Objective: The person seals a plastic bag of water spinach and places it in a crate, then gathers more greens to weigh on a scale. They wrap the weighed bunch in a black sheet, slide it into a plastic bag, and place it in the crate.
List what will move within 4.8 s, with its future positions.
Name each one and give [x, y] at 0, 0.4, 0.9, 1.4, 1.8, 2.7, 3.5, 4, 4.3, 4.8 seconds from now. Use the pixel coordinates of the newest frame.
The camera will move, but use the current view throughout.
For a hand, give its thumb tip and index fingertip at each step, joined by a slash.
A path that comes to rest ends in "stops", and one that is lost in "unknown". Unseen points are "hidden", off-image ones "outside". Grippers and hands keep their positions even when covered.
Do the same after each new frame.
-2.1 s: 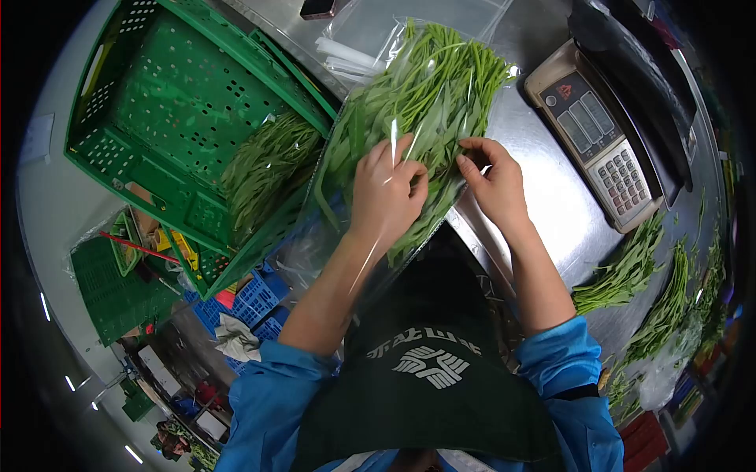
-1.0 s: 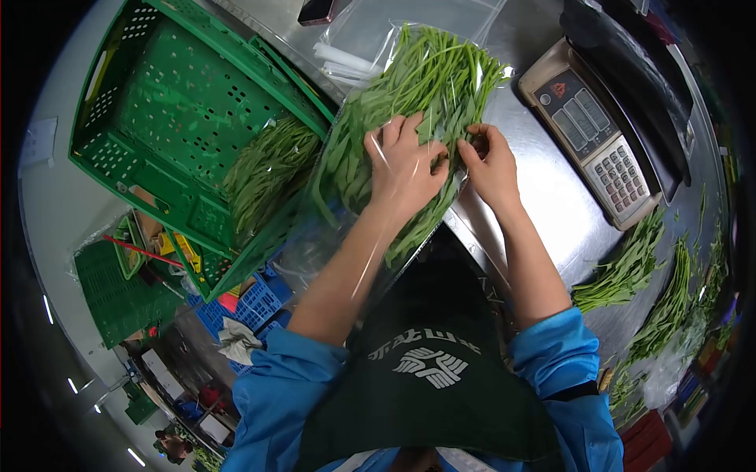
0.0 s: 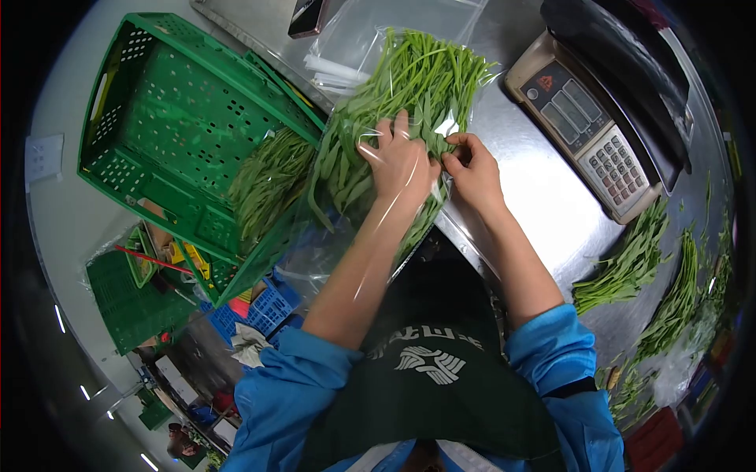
clear bag of water spinach: [397, 136] [396, 137] [403, 140] [389, 152] [379, 160] [355, 183] [357, 186] [356, 168] [362, 157] [381, 131]
left hand: [430, 162]/[418, 150] [426, 155]/[415, 150] [376, 189]/[376, 184] [290, 329]/[296, 328] [284, 226]/[293, 224] [280, 262]/[288, 270] [276, 258]/[280, 244] [301, 187]/[305, 196] [334, 198]/[331, 171] [338, 79]/[330, 64]
right hand: [446, 156]/[451, 141] [449, 155]/[453, 141] [453, 154]/[456, 141] [476, 173]/[480, 159] [379, 285]/[366, 273] [274, 285]/[278, 279] [437, 376]/[439, 355] [433, 247]/[431, 252] [441, 229]/[431, 241] [473, 172]/[497, 162]

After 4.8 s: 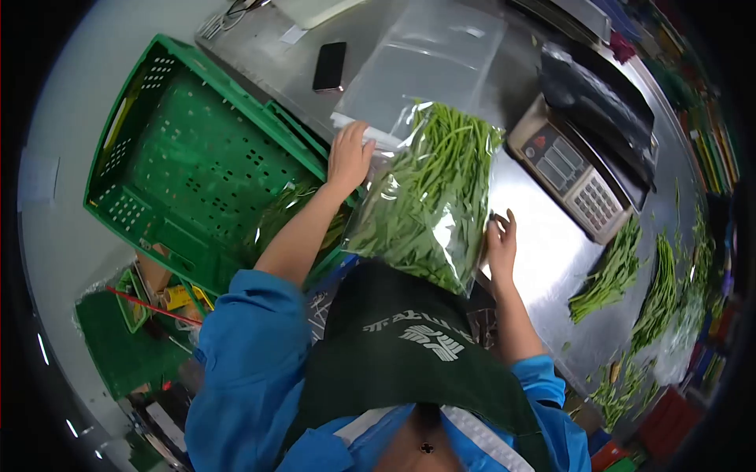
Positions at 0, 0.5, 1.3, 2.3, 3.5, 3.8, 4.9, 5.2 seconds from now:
clear bag of water spinach: [428, 195] [266, 175] [297, 230] [303, 215] stops
large bunch of water spinach: [658, 295] [658, 295] [658, 295] [665, 300] [615, 289] [614, 294] [602, 323] [632, 306]
black wrapping sheet: [600, 109] [600, 109] [600, 109] [600, 109] [600, 109] [600, 109] [587, 104] [600, 125]
left hand: [376, 142]/[366, 127] [250, 236]/[249, 206] [275, 222]/[268, 211] [604, 228]/[625, 206] [607, 317]/[600, 322] [589, 345]/[591, 336] [606, 127]/[613, 133] [645, 163]/[654, 160]
right hand: [490, 222]/[505, 211] [322, 234]/[325, 174] [394, 268]/[401, 251] [663, 269]/[684, 259] [596, 357]/[611, 342] [599, 333]/[593, 317] [562, 330]/[566, 323] [603, 305]/[602, 301]

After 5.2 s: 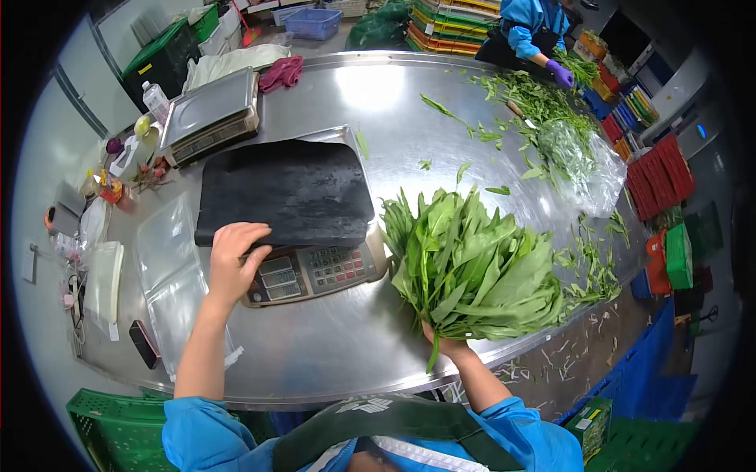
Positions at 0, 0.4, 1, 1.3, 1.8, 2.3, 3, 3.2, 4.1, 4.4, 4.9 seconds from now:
large bunch of water spinach: [470, 269] [447, 285] [451, 325] [437, 331] [533, 224] [272, 199] [291, 206] stops
smaller bunch of water spinach: [398, 224] [398, 224] [398, 224] [398, 224] [398, 224] [398, 224] [398, 224] [398, 224] [437, 246] [446, 244] [433, 257]
black wrapping sheet: [286, 195] [279, 192] [279, 192] [279, 192] [282, 191] [336, 173] [331, 221] [328, 177] stops
left hand: [267, 247]/[267, 234] [377, 261]/[381, 227] [280, 403]/[287, 397] [292, 439]/[294, 437] [265, 245]/[275, 228] [287, 260]/[293, 253] [285, 273]/[289, 263] [329, 304]/[332, 295] [435, 304]/[442, 284] [434, 305]/[442, 286] [411, 316]/[404, 306]
right hand: [423, 324]/[422, 319] [409, 334]/[410, 319] [490, 335]/[493, 320] [472, 325]/[471, 312] [494, 261]/[494, 246] [355, 224]/[334, 183] [398, 188]/[399, 182] [468, 244]/[466, 245] [429, 211]/[429, 207] [505, 172]/[506, 168] [439, 316]/[432, 316]

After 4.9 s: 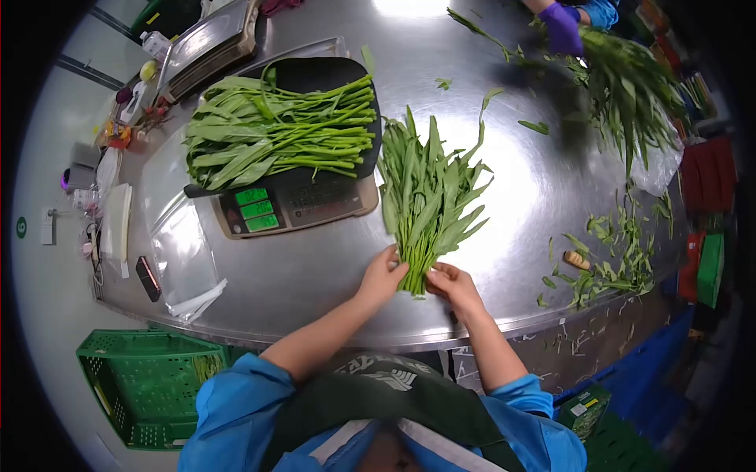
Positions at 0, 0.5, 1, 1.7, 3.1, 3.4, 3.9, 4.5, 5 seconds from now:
large bunch of water spinach: [278, 130] [278, 130] [278, 130] [260, 132] [271, 131] stops
smaller bunch of water spinach: [425, 198] [430, 217] [240, 125] hidden hidden hidden hidden hidden hidden
handful of water spinach stalks: hidden hidden hidden hidden hidden hidden [548, 124] [548, 146] [558, 170]
black wrapping sheet: [313, 100] [313, 100] [309, 86] [316, 78] stops
left hand: [401, 264]/[398, 250] [396, 313]/[402, 289] [258, 204]/[265, 197] [278, 142]/[289, 112] [73, 237]/[90, 207] unknown
right hand: [430, 272]/[428, 268] [440, 260]/[434, 247] [313, 144]/[286, 127] [323, 106]/[320, 102] [603, 203]/[598, 203] [568, 205]/[568, 212] [528, 88]/[517, 95] [523, 122]/[518, 124] [529, 185]/[526, 190]

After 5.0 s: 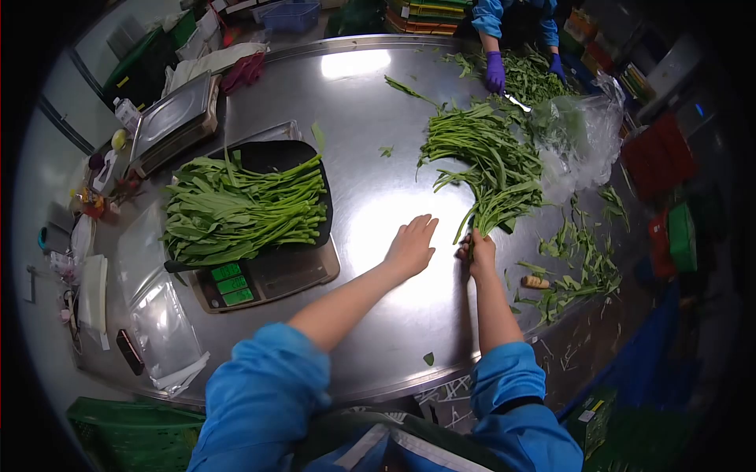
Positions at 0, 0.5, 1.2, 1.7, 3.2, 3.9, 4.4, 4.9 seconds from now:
large bunch of water spinach: [242, 210] [242, 210] [242, 210] [242, 210] [318, 295] [255, 369] [202, 390] [222, 381]
handful of water spinach stalks: [499, 208] [561, 253] [452, 281] [211, 195] hidden hidden hidden hidden
single water spinach sprig: hidden hidden [407, 273] [377, 305] [405, 270] stops
black wrapping sheet: [278, 159] [278, 159] [278, 159] [278, 159] [314, 269] [315, 364] [265, 374] [246, 349]
clear plastic bag: hidden hidden hidden [132, 325] [132, 325] [131, 333] [123, 378] [128, 379]
left hand: [434, 250]/[433, 219] [462, 197]/[468, 181] [348, 313]/[352, 322] [318, 361]/[327, 356] [284, 310]/[279, 285] [167, 354]/[164, 351] [165, 370]/[166, 365] [202, 408]/[196, 391]
right hand: [475, 228]/[473, 232] [546, 287]/[535, 283] [458, 303]/[448, 292] [259, 186]/[246, 170] [303, 318]/[320, 268] [293, 433]/[287, 393] [248, 442]/[224, 424] [211, 390]/[213, 374]

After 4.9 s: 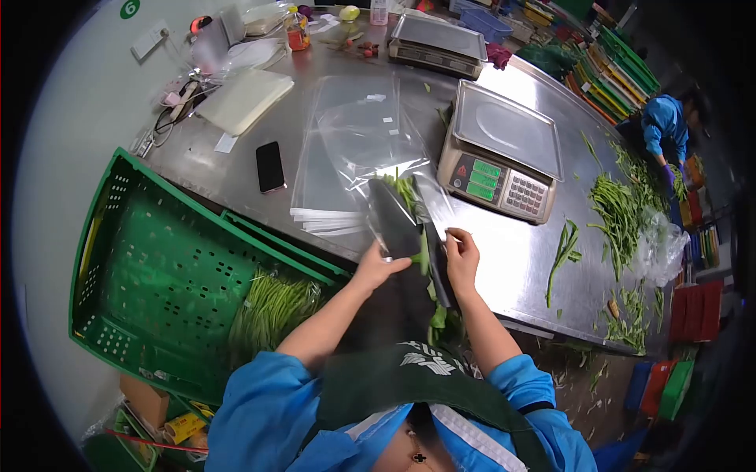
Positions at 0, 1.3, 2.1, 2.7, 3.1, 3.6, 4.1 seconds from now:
large bunch of water spinach: [421, 245] [448, 113] [442, 141] [391, 155] [397, 141] [424, 271] [421, 273]
black wrapping sheet: [408, 242] [455, 96] [495, 106] [517, 112] stops
clear plastic bag: [378, 165] [473, 144] [457, 133] [391, 119] [399, 113] [426, 292] [422, 291]
left hand: [403, 254]/[396, 237] [365, 59]/[384, 149] [421, 17]/[454, 37] [173, 113]/[230, 87] [113, 243]/[190, 196] [392, 367]/[402, 371] [366, 360]/[365, 344]
right hand: [442, 240]/[449, 228] [599, 84]/[603, 87] unknown

